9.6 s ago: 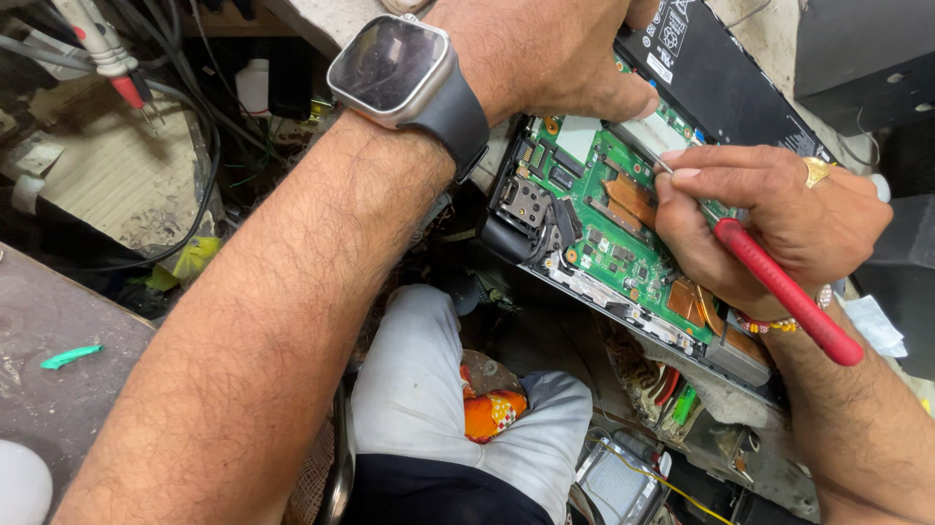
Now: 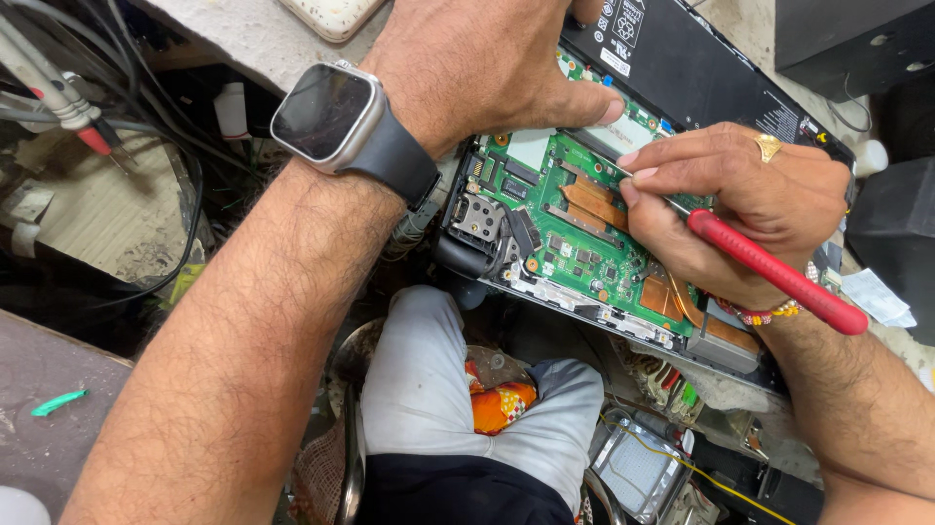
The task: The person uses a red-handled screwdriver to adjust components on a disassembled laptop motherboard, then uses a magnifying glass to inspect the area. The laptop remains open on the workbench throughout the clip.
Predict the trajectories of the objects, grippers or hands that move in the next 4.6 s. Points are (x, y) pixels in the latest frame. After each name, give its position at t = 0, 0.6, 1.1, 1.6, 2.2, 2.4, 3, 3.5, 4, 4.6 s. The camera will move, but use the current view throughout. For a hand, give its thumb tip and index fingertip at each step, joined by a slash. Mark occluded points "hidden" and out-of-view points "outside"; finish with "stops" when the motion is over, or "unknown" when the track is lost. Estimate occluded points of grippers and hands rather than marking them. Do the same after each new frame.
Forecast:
red-handled screwdriver: (733, 244) (753, 219) (724, 243) (723, 243) (721, 247) (728, 241) (747, 234) (816, 194) (735, 255) (714, 235)
right hand: (631, 179)/(649, 175) (630, 173)/(647, 165) (627, 187)/(641, 180) (630, 187)/(640, 180) (629, 187)/(638, 181) (628, 186)/(643, 175) (631, 183)/(644, 174) (720, 176)/(721, 154) (647, 217)/(666, 189) (631, 200)/(651, 180)

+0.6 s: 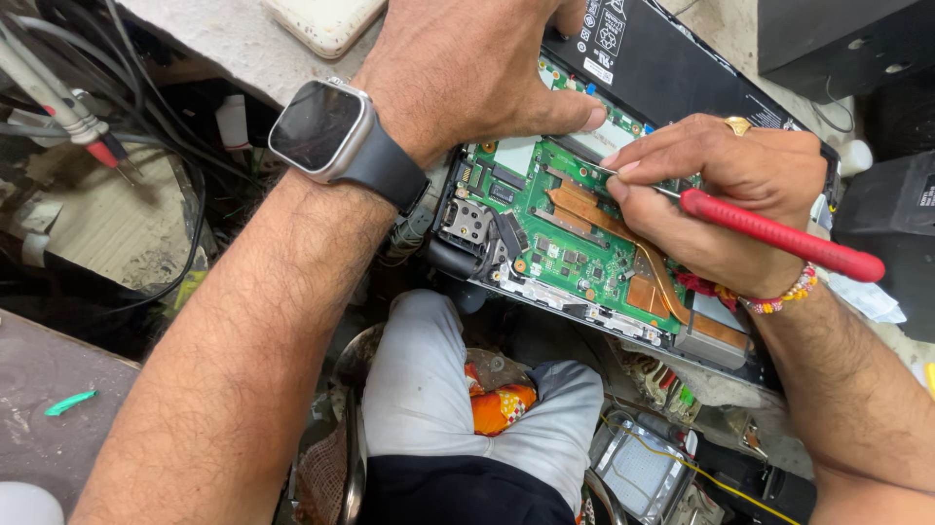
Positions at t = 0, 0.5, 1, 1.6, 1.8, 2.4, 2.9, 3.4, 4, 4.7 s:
red-handled screwdriver: (730, 217) (703, 242) (703, 242) (701, 245) (707, 239) (724, 232) (791, 193) (714, 252) (695, 234) (700, 238)
right hand: (613, 176)/(628, 168) (611, 190)/(623, 183) (613, 190)/(622, 183) (612, 190)/(620, 184) (611, 189)/(624, 178) (614, 185)/(626, 176) (700, 177)/(700, 156) (630, 218)/(647, 191) (615, 202)/(633, 182) (624, 206)/(638, 189)

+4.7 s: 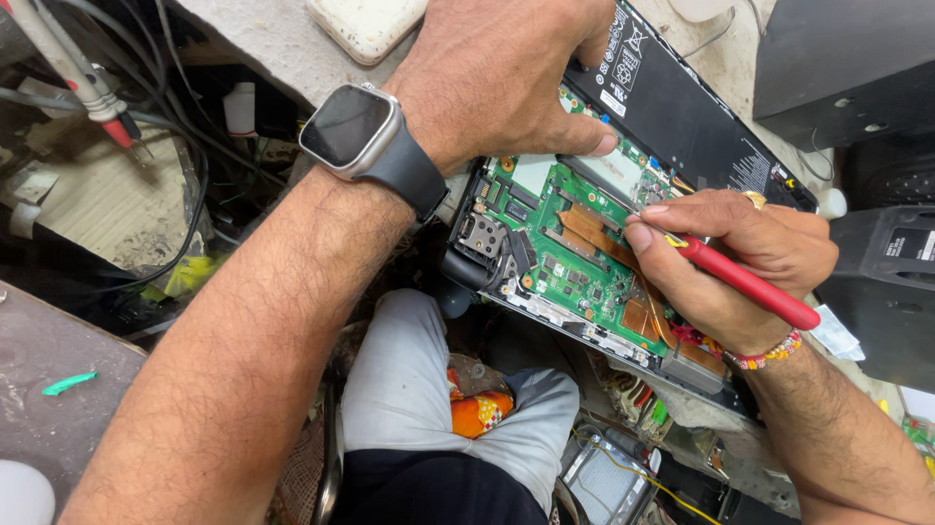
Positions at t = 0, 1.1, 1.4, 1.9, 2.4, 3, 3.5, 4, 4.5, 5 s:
red-handled screwdriver: (711, 261) (727, 266) (715, 258) (707, 252) (721, 264) (731, 275) (728, 275) (715, 267) stops
right hand: (640, 225)/(655, 210) (657, 225)/(670, 214) (644, 218)/(659, 207) (636, 214)/(651, 203) (649, 225)/(668, 213) (662, 237)/(681, 226) (665, 232)/(681, 221) (648, 224)/(667, 217) stops

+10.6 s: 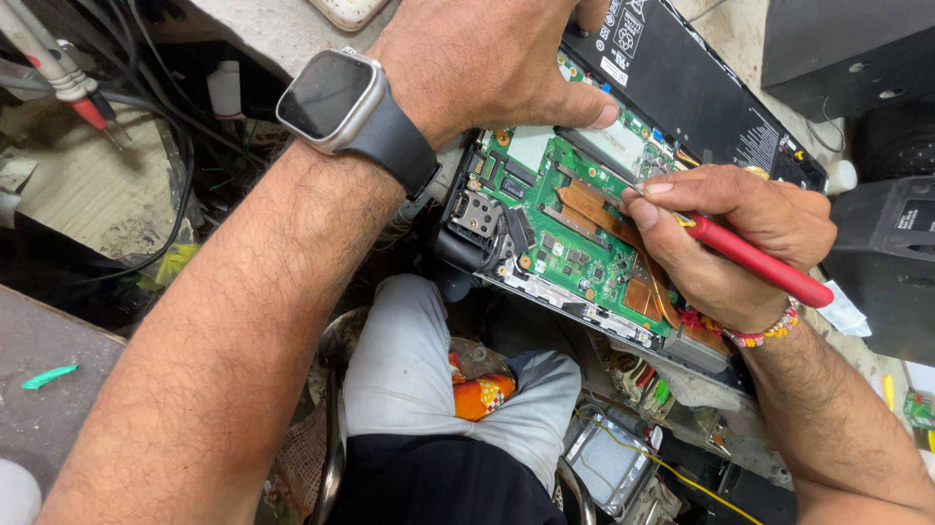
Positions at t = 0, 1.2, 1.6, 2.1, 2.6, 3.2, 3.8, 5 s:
red-handled screwdriver: (717, 236) (719, 234) (757, 229) (721, 241) (712, 245) (713, 243) (708, 244) (704, 245)
right hand: (644, 194)/(661, 187) (644, 192)/(663, 183) (674, 188)/(686, 181) (639, 191)/(655, 185) (632, 197)/(654, 192) (636, 198)/(651, 192) stops

